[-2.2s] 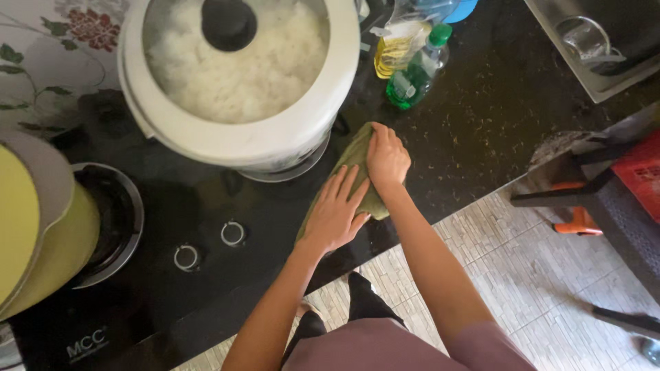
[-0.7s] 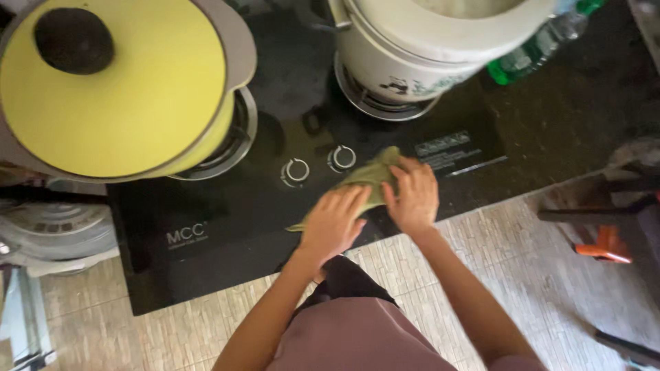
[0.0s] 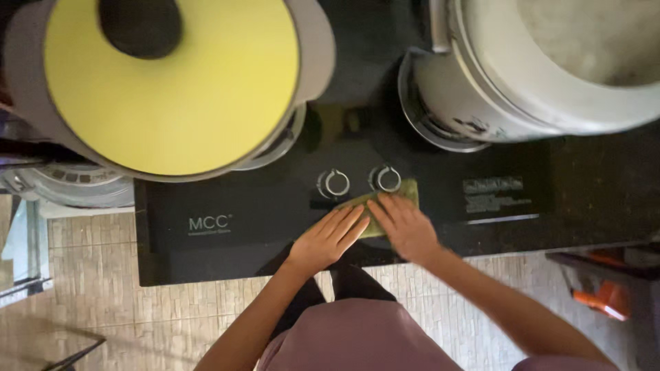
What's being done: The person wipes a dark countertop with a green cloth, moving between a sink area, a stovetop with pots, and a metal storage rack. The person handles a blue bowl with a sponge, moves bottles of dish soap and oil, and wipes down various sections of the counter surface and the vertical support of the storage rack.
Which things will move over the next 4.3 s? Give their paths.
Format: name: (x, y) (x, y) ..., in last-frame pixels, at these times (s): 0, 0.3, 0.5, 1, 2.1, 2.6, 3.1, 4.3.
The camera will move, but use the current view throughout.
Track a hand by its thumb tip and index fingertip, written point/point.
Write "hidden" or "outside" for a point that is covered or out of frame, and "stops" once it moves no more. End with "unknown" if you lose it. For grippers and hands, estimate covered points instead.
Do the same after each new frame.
green cloth: (376, 208) (340, 209) (289, 210) (169, 212) hidden (136, 168) (141, 224) (85, 238)
left hand: (347, 237)/(363, 215) (312, 236)/(325, 216) (264, 240)/(276, 218) (151, 246)/(159, 220) (120, 123)/(132, 105) (123, 156)/(145, 140) (129, 220)/(157, 203) (97, 256)/(86, 231)
right hand: (387, 227)/(372, 200) (351, 226)/(337, 202) (303, 228)/(289, 203) (186, 233)/(166, 202) (110, 101)/(112, 69) (90, 129)/(79, 95) (90, 209)/(80, 174) (82, 260)/(58, 241)

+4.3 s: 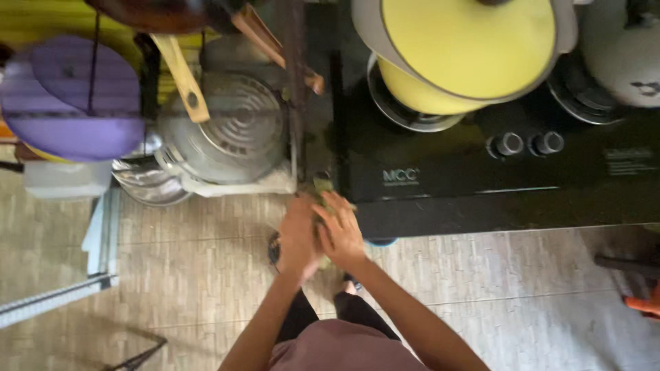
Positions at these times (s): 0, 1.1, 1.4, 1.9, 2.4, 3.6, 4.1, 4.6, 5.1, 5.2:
green cloth: (322, 206) (306, 134) (306, 133) (295, 102) (285, 74) (291, 47) (282, 86) (299, 164) (299, 208) (301, 201)
left hand: (320, 227)/(314, 202) (314, 162)/(312, 130) (315, 164)/(303, 129) (302, 187)/(291, 160) (301, 175)/(290, 150) (320, 159)/(316, 134) (321, 197)/(321, 170) (304, 273)/(311, 237) (282, 289)/(288, 269) (279, 276)/(287, 254)
right hand: (322, 225)/(315, 203) (305, 148)/(320, 138) (296, 150)/(305, 145) (281, 134)/(293, 124) (284, 80)/(294, 72) (286, 67)/(281, 33) (284, 115)/(285, 79) (288, 166)/(290, 139) (284, 215)/(286, 186) (284, 196)/(286, 170)

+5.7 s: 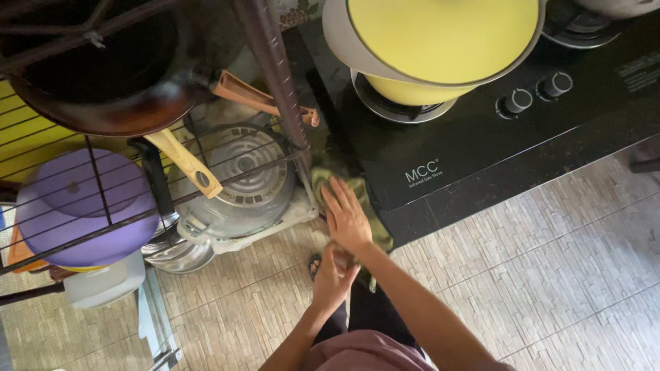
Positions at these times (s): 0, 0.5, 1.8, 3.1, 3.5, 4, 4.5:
green cloth: (353, 211) (320, 249) (303, 142) (293, 142) (307, 145) (270, 103) (190, 58)
left hand: (355, 268)/(337, 245) (291, 276)/(290, 270) (295, 144)/(274, 129) (291, 140)/(272, 122) (300, 163)/(287, 159) (276, 124)/(257, 104) (170, 146)/(110, 76)
right hand: (329, 209)/(324, 187) (347, 229)/(345, 227) (304, 147)/(294, 113) (289, 152)/(290, 119) (330, 137)/(329, 128) (287, 111)/(291, 59) (288, 24)/outside

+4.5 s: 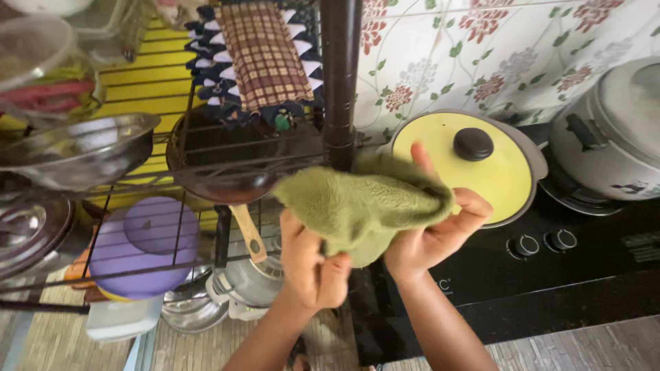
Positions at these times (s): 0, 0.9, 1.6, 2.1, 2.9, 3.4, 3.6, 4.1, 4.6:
green cloth: (361, 206) (303, 72) outside outside (309, 33) (331, 153) (341, 159) (250, 156) (261, 148)
left hand: (335, 248)/(321, 208) (342, 111)/(322, 51) outside outside (338, 51)/outside (361, 203)/(352, 201) (356, 211)/(359, 196) (226, 193)/(221, 179) (267, 193)/(265, 167)
right hand: (416, 201)/(437, 194) (327, 141)/(328, 140) (249, 0)/outside (277, 109)/(312, 27) (300, 132)/(332, 71) (341, 177)/(350, 162) (352, 167)/(357, 149) (255, 186)/(239, 167) (273, 175)/(274, 149)

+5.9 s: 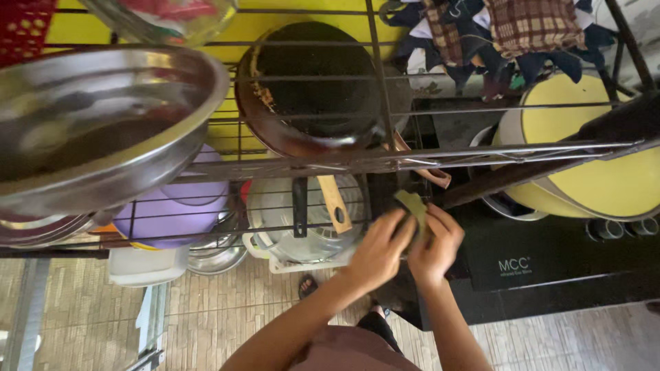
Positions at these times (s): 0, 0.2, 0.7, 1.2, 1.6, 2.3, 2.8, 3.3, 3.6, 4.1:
green cloth: (410, 214) (391, 215) (350, 229) (348, 228) (351, 225) (343, 228) (325, 261) (227, 222) (197, 228) (108, 228)
shallow stainless steel bowl: (88, 126) (88, 126) (88, 126) (126, 105) (104, 123) hidden hidden hidden hidden hidden
left hand: (399, 250)/(412, 222) (382, 240)/(390, 212) (320, 268)/(323, 246) (119, 231)/(75, 202) (112, 204)/(48, 166) (218, 164)/(195, 133) (318, 297)/(306, 256) (222, 245)/(226, 222) (185, 241)/(191, 220) (83, 249)/(84, 231)
right hand: (423, 222)/(426, 213) (397, 234)/(401, 209) (373, 231)/(366, 214) (364, 231)/(360, 211) (371, 230)/(365, 211) (360, 227)/(351, 213) (339, 266)/(331, 257) (248, 238)/(241, 220) (220, 242)/(205, 223) (120, 252)/(104, 233)

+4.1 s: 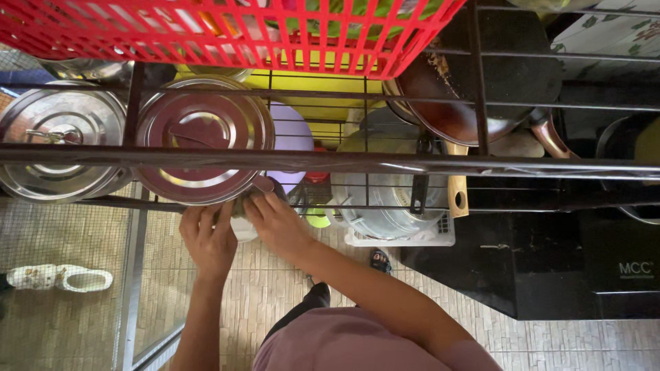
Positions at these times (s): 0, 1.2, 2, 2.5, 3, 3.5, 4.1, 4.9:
green cloth: (253, 198) (347, 223) (346, 215) (337, 216) (305, 214) (239, 213) (192, 215) (149, 194)
steel pot with reddish reflective lid: (203, 140) (215, 135) (297, 91) (307, 82) (301, 79) (296, 79) stops
left hand: (227, 215)/(233, 198) (208, 189)/(204, 175) (265, 86)/(267, 80) (251, 62)/(246, 61) (250, 82)/(245, 96) (248, 231)/(230, 218) (181, 206)/(144, 200) (143, 198)/(141, 206)
right hand: (261, 221)/(251, 202) (377, 222)/(370, 210) (374, 221)/(369, 209) (360, 222)/(354, 208) (334, 228)/(323, 209) (260, 222)/(248, 208) (240, 205)/(220, 183) (201, 224)/(174, 201)

